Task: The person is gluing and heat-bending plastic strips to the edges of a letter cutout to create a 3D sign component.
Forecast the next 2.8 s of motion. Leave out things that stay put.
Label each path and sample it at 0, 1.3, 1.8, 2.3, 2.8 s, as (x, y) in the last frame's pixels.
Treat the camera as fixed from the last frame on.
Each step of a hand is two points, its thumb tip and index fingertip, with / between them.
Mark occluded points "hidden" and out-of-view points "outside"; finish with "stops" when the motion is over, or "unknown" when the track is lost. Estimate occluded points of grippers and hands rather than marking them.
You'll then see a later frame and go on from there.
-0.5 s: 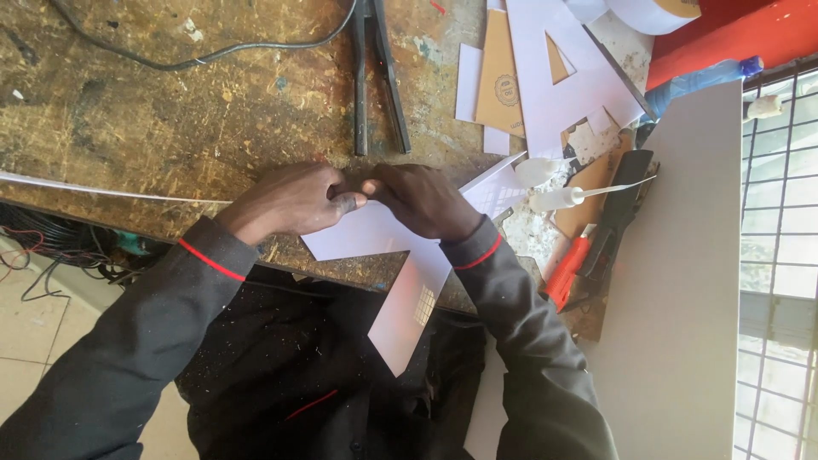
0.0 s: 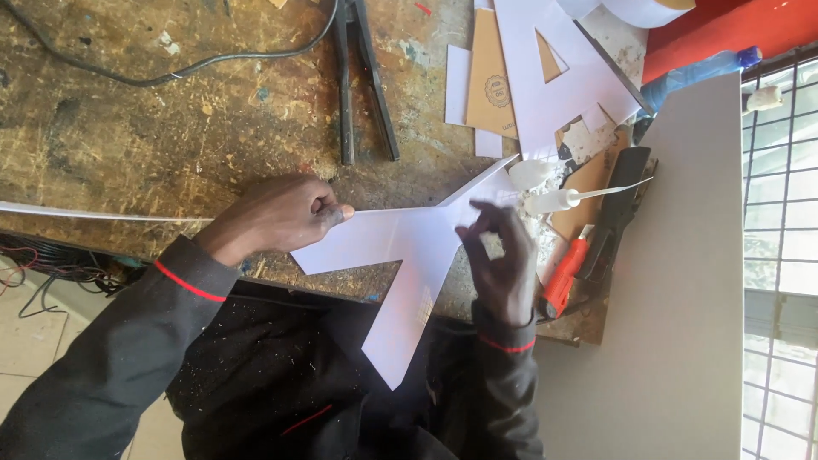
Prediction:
right hand: (457, 229)/(465, 213) (451, 238)/(443, 231) (450, 237)/(443, 230) (449, 239)/(443, 232) (379, 245)/(387, 207)

